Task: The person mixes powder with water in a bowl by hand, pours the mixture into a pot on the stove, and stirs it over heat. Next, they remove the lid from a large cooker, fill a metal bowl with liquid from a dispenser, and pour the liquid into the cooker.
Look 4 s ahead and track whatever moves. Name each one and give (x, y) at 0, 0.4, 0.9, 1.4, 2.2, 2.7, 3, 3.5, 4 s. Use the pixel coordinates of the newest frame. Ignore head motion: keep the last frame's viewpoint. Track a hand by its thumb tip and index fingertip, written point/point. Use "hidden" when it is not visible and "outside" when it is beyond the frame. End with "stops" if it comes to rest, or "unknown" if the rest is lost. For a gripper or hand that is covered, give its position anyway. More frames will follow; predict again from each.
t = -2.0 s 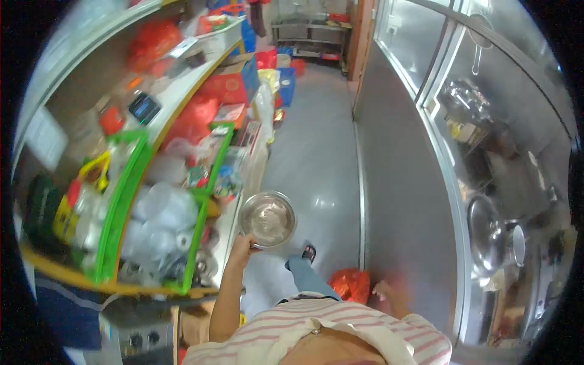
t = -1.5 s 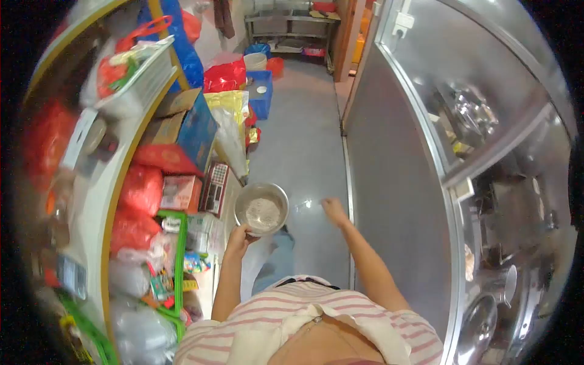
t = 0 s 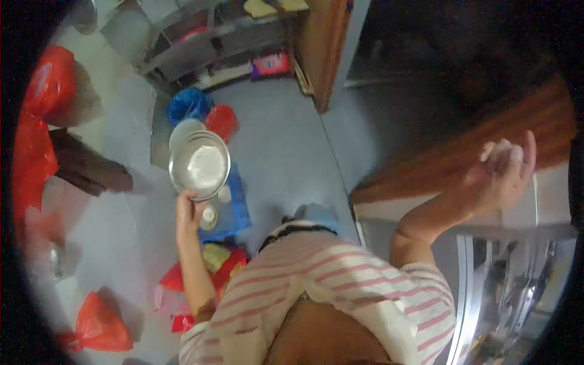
stainless steel mixing bowl: (200, 165) (182, 128) (179, 133) (161, 98) (217, 18) (237, 4) (232, 4) (238, 5) (246, 2)
clear plastic bag of pink meat: hidden hidden hidden (188, 40) (188, 40) (188, 36) (190, 40) (191, 40) (194, 20)
left hand: (195, 195)/(201, 187) (177, 144)/(183, 143) (176, 146)/(179, 146) (158, 106)/(161, 108) (208, 24)/(210, 28) (184, 37)/(188, 39) (183, 39)/(187, 40) (184, 42)/(187, 41) (195, 18)/(193, 20)
right hand: (515, 146)/(522, 130) (356, 59)/(352, 60) (227, 63)/(230, 66) (189, 49)/(191, 49) (233, 8)/(233, 12) outside outside outside outside

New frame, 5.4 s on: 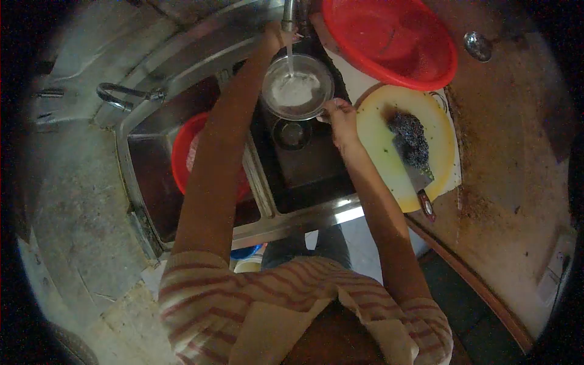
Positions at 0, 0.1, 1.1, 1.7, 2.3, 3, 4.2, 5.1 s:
stainless steel mixing bowl: (300, 90) (297, 87) (289, 93) (298, 97) (307, 101) (307, 101) (308, 109) (309, 109)

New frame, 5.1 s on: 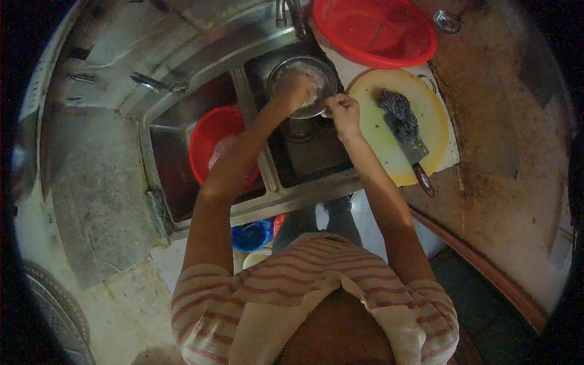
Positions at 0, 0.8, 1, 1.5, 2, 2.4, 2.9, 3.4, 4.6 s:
stainless steel mixing bowl: (302, 87) (302, 93) (303, 93) (301, 96) (300, 97) (301, 98) (300, 100) (299, 101) (306, 98)
left hand: (311, 92)/(314, 87) (305, 94)/(312, 88) (304, 95)/(308, 87) (312, 105)/(313, 99) (315, 101)/(318, 95) (308, 103)/(317, 95) (300, 111)/(299, 105) (310, 101)/(313, 94) (302, 94)/(304, 88)

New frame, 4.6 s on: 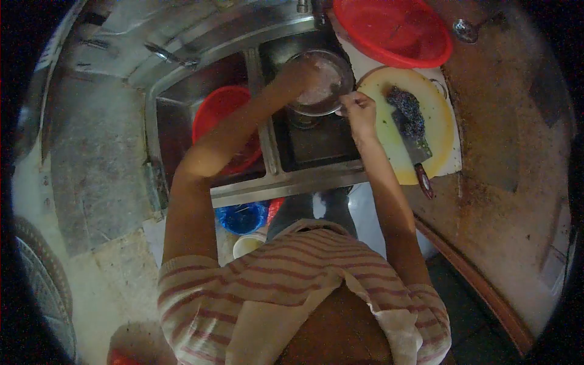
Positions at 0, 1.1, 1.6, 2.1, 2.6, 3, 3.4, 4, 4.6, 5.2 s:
stainless steel mixing bowl: (318, 83) (322, 84) (331, 85) (373, 101) (421, 139) (443, 207) (430, 304) (392, 361) outside outside
left hand: (315, 80)/(317, 74) (337, 100)/(335, 90) (350, 95)/(349, 90) (364, 103)/(363, 99) (424, 146)/(427, 139) (424, 211)/(428, 202) (419, 318)/(419, 316) (384, 360)/(384, 360) outside outside
right hand: (343, 97)/(342, 100) (349, 100)/(350, 105) (360, 102)/(360, 107) (398, 120)/(400, 126) (433, 165)/(430, 169) (438, 232)/(434, 232) (415, 315)/(412, 313) (379, 364)/(377, 363) outside outside

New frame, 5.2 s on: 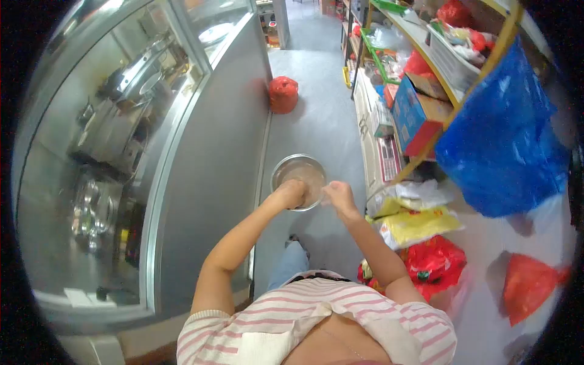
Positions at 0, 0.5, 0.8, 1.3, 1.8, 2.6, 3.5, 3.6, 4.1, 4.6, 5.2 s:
stainless steel mixing bowl: (299, 182) (312, 84) (316, 54) (311, 28) (308, 15) (289, 10) (273, 12) (271, 13) (255, 16) (247, 18) (240, 18)
left hand: (300, 197)/(301, 194) (315, 86)/(315, 84) (316, 62)/(314, 63) (315, 34)/(316, 31) (311, 17)/(309, 19) (295, 11)/(294, 11) (278, 12)/(277, 13) (274, 12)/(272, 12) (258, 16)/(257, 17) (249, 17)/(247, 18) (244, 16)/(243, 17)
right hand: (323, 188)/(324, 190) (328, 89)/(328, 91) (329, 58)/(329, 59) (322, 31)/(323, 31) (316, 16)/(317, 17) (297, 8)/(298, 7) (278, 9)/(280, 9) (275, 10)/(277, 9) (260, 12)/(261, 12) (251, 14)/(252, 14) (244, 15)/(245, 15)

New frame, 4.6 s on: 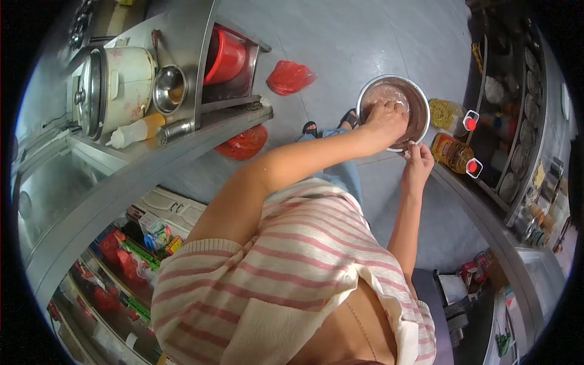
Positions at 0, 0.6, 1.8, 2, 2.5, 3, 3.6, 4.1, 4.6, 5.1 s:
stainless steel mixing bowl: (392, 112) (430, 83) outside outside hidden hidden hidden hidden hidden hidden
left hand: (394, 126)/(398, 117) (435, 106)/(435, 99) outside outside unknown
right hand: (414, 142)/(411, 148) (450, 109)/(447, 112) (448, 6)/(452, 11) outside unknown

